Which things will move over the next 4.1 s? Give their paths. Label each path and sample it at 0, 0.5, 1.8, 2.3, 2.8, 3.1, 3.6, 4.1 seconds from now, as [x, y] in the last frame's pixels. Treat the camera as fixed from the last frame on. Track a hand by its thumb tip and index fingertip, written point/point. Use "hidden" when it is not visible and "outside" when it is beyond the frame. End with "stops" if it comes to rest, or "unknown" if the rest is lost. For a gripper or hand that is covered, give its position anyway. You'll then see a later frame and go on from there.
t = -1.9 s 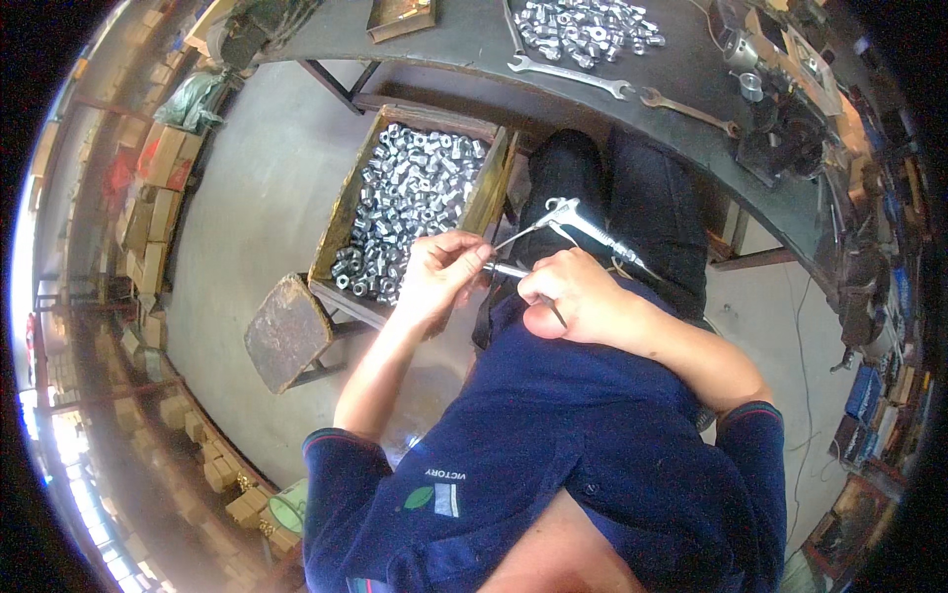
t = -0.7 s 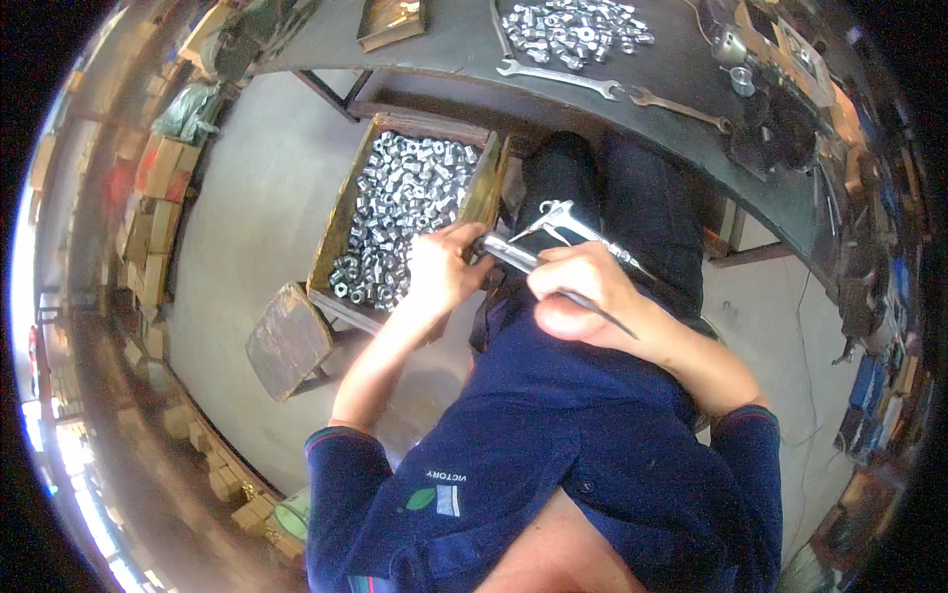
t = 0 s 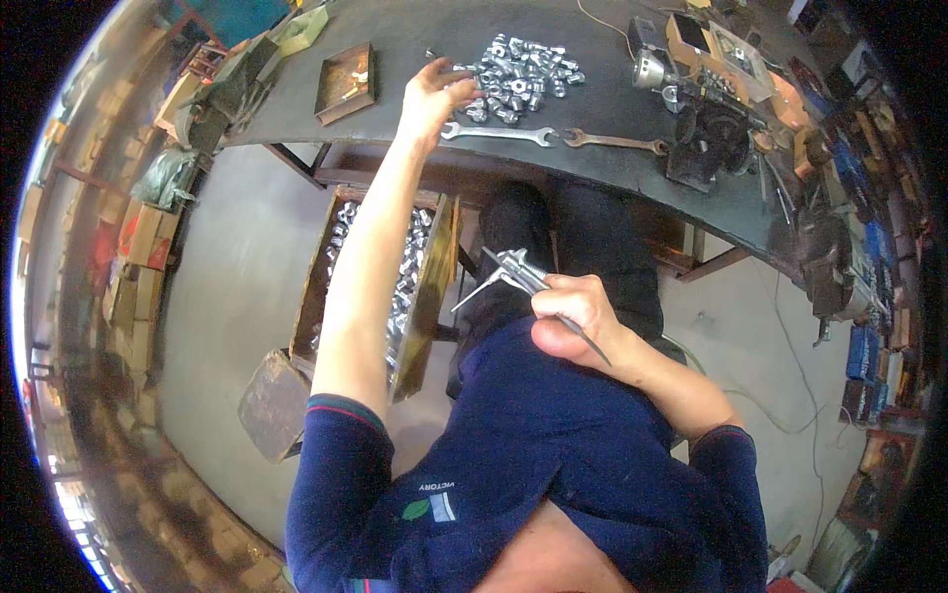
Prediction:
thin dark metal file: [551, 307] [535, 315] [520, 322] [509, 343] [511, 345] [513, 353] [511, 339] [521, 332]
cylindrical steel plug gauge: [529, 276] [513, 287] [492, 296] [468, 321] [469, 324] [469, 329] [473, 321] [479, 313]
small silver metal fitting: hidden hidden [320, 338] [414, 332] [430, 317] [436, 329] [446, 312] [448, 302]
left hand: [472, 85]/[451, 61] [333, 311]/[330, 287] [326, 340]/[318, 338] [400, 325]/[402, 312] [409, 309]/[436, 315] [442, 323]/[442, 322] [451, 322]/[450, 301] [452, 319]/[451, 292]
right hand: [537, 330]/[558, 322] [529, 339]/[546, 330] [510, 351]/[531, 335] [501, 365]/[514, 351] [500, 366]/[513, 352] [501, 369]/[510, 359] [504, 363]/[513, 352] [520, 357]/[532, 346]

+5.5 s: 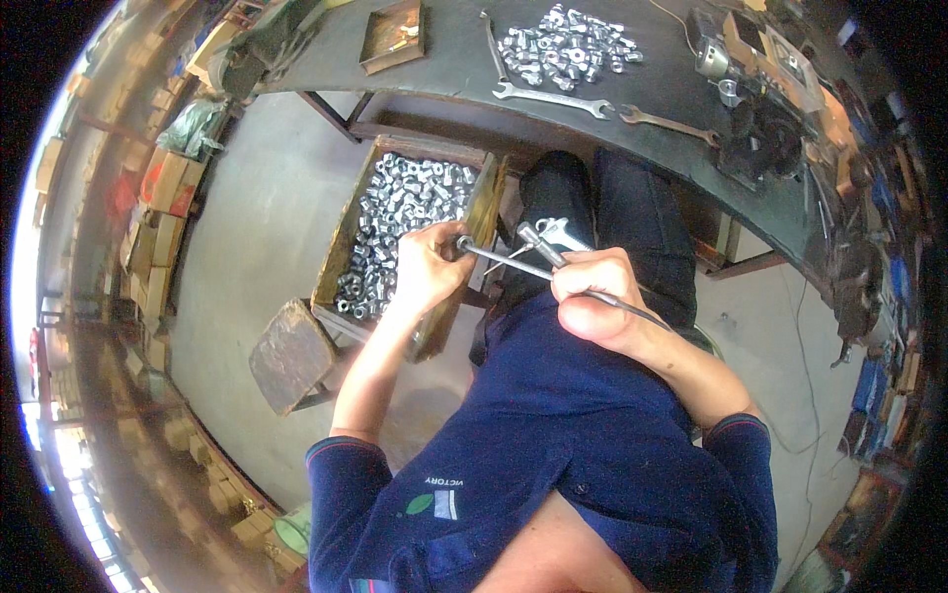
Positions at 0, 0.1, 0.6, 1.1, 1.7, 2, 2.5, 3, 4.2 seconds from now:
thin dark metal file: [567, 283] [566, 283] [540, 286] [588, 277] [583, 280] [575, 280] [570, 280] [559, 285] [537, 295]
cylindrical steel plug gauge: [542, 248] [540, 247] [504, 258] [570, 245] [565, 249] [555, 253] [551, 250] [536, 258] [505, 270]
small silver metal fitting: [459, 245] [460, 246] [480, 255] [504, 107] hidden hidden hidden hidden hidden
small silver metal fitting: hidden hidden hidden hidden hidden hidden [379, 285] [385, 281] [476, 257]
left hand: [469, 252]/[464, 230] [468, 254]/[462, 231] [495, 265]/[491, 243] [510, 117]/[504, 100] [396, 198]/[394, 177] [364, 282]/[361, 263] [386, 296]/[382, 281] [391, 275]/[383, 274] [485, 266]/[483, 248]
right hand: [563, 311]/[577, 303] [558, 308]/[573, 304] [525, 304]/[541, 298] [577, 299]/[601, 296] [576, 302]/[595, 301] [568, 306]/[587, 301] [566, 306]/[584, 300] [553, 317]/[574, 305] [527, 320]/[541, 309]

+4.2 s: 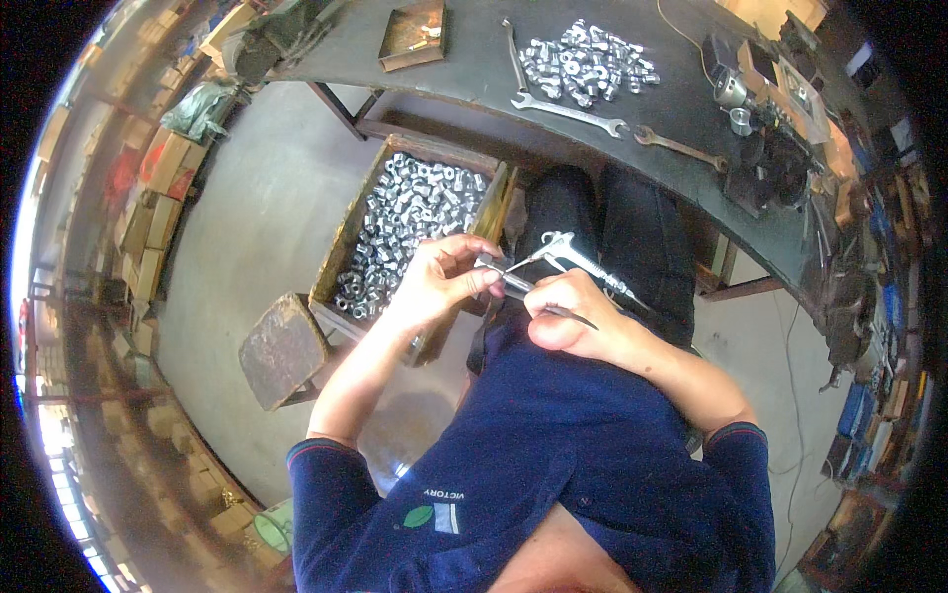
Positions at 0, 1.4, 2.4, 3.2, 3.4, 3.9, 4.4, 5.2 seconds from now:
thin dark metal file: [545, 307] [611, 266] [569, 288] [563, 296] [558, 301] [542, 319] [539, 332] [569, 305]
cylindrical steel plug gauge: [515, 280] [594, 226] [549, 257] [539, 269] [531, 271] [505, 291] [503, 306] [535, 268]
small silver metal fitting: [487, 265] [513, 131] hidden hidden hidden hidden hidden hidden
small silver metal fitting: hidden hidden hidden hidden [360, 266] [465, 294] [475, 297] [449, 274]
left hand: [496, 275]/[495, 257] [520, 141]/[516, 124] [366, 276]/[360, 263] [345, 289]/[347, 281] [367, 279]/[368, 262] [457, 269]/[474, 274] [487, 280]/[480, 279] [469, 279]/[467, 267]
right hand: [534, 331]/[548, 321] [594, 281]/[618, 284] [564, 311]/[582, 306] [556, 323]/[569, 314] [550, 326]/[566, 318] [529, 338]/[543, 326] [529, 347]/[539, 336] [554, 331]/[571, 322]

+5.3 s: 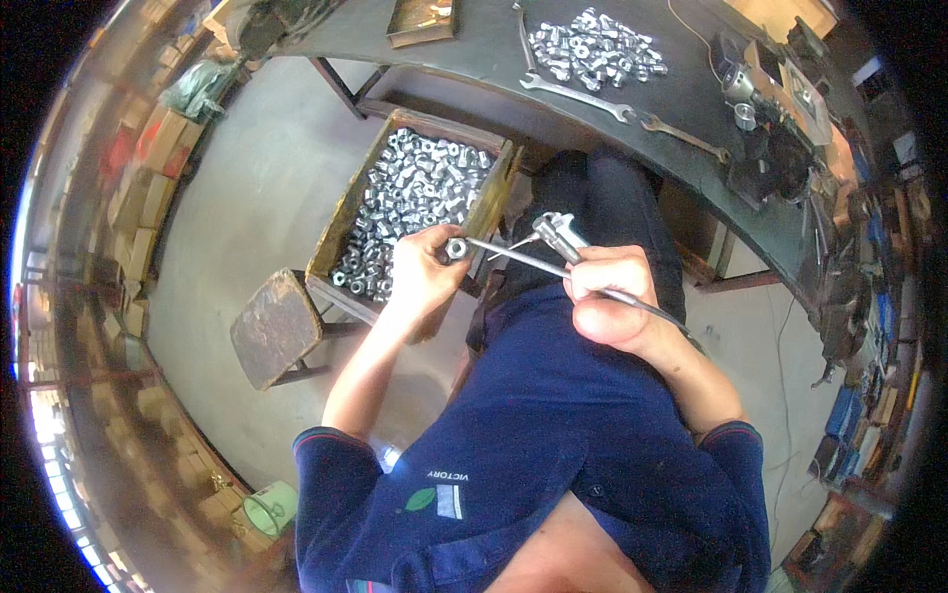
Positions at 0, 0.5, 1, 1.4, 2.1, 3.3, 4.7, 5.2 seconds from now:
thin dark metal file: [581, 280] [585, 288] [565, 283] [607, 255] [612, 250] [556, 278] [549, 286] [554, 294]
cylindrical steel plug gauge: [561, 243] [556, 248] [527, 249] [576, 216] [594, 215] [525, 248] [516, 266] [520, 270]
small silver metal fitting: [455, 249] [465, 249] [476, 251] [533, 176] hidden hidden hidden hidden
small silver metal fitting: hidden hidden hidden hidden hidden [382, 242] [488, 254] [495, 260]
left hand: [465, 254]/[463, 237] [469, 258]/[465, 232] [482, 259]/[479, 232] [536, 185]/[536, 164] [434, 162]/[435, 143] [375, 238]/[386, 232] [491, 244]/[498, 245] [495, 243]/[502, 247]
right hand: [572, 311]/[591, 304] [572, 317]/[595, 307] [552, 305]/[569, 299] [586, 268]/[603, 262] [599, 269]/[613, 267] [543, 300]/[557, 289] [542, 306]/[553, 300] [545, 310]/[555, 305]

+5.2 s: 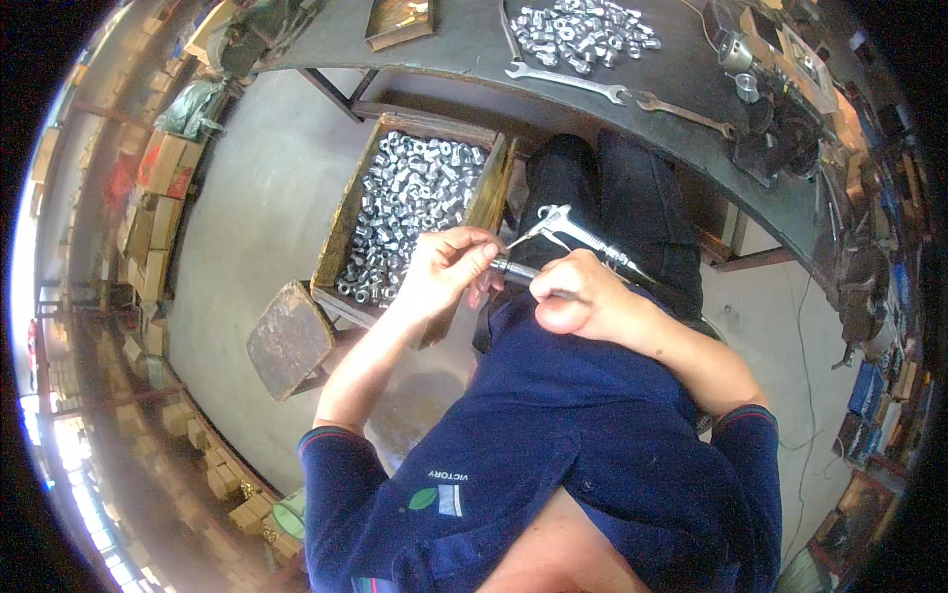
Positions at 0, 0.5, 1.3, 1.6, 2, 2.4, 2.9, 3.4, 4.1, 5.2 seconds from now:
thin dark metal file: [554, 294] [550, 292] [590, 229] [601, 222] [600, 268] [610, 299] [629, 280] [631, 280] [629, 285] [571, 286]
cylindrical steel plug gauge: [517, 271] [518, 272] [584, 200] [596, 194] [577, 240] [585, 257] [619, 256] [622, 253] [619, 259] [533, 249]
silver air blow gun: [561, 222] [561, 222] [561, 222] [562, 223] [567, 284] [566, 297] [591, 292] [591, 290] [590, 296] [578, 238]
small silver metal fitting: [490, 262] [493, 263] [509, 227] [521, 221] [544, 209] [516, 216] [492, 219] [494, 228] [489, 237] [507, 238]
left hand: [488, 245]/[498, 248] [496, 252]/[505, 252] [519, 227]/[509, 215] [509, 211]/[505, 208] [555, 205]/[552, 199] [509, 198]/[517, 205] [484, 199]/[491, 209] [496, 205]/[499, 216] [493, 215]/[500, 224] [515, 219]/[521, 229]
right hand: [546, 311]/[556, 304] [544, 312]/[559, 307] [582, 238]/[592, 237] [591, 232]/[601, 234] [598, 297]/[603, 279] [589, 315]/[599, 297] [611, 310]/[631, 301] [608, 309]/[631, 300] [614, 302]/[636, 303] [552, 298]/[563, 290]

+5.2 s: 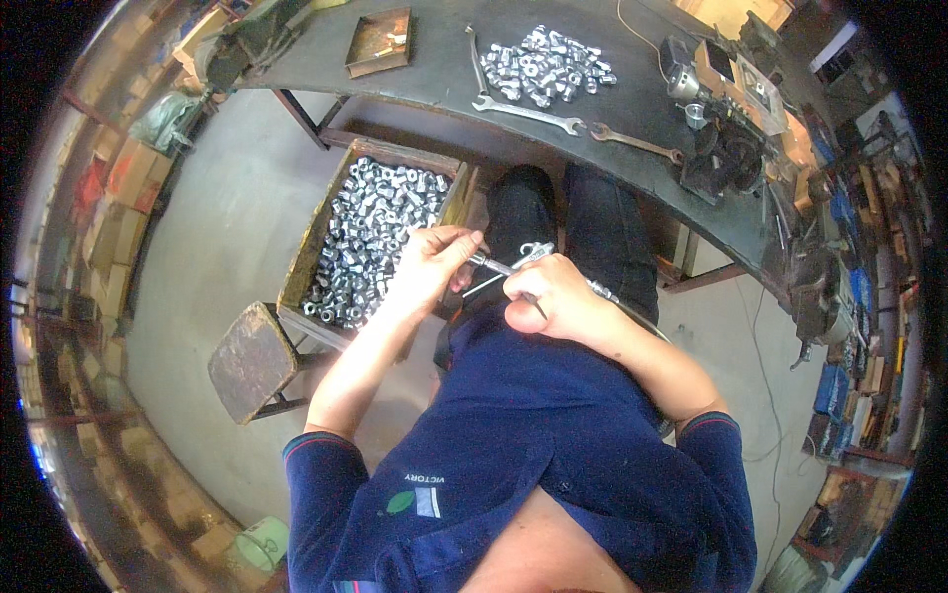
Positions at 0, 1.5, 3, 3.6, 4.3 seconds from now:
thin dark metal file: [530, 299] [544, 268] [589, 279] [573, 289] [544, 290]
cylindrical steel plug gauge: [495, 265] [516, 251] [572, 247] [559, 259] [530, 261]
small silver metal fitting: [471, 255] [499, 200] [492, 172] hidden hidden
left hand: [479, 237]/[483, 248] [479, 182]/[506, 183] [502, 177]/[497, 159] [434, 146]/[431, 126] [363, 258]/[347, 258]
right hand: [513, 310]/[523, 303] [523, 288]/[542, 290] [564, 301]/[593, 298] [558, 311]/[581, 307] [538, 317]/[556, 308]

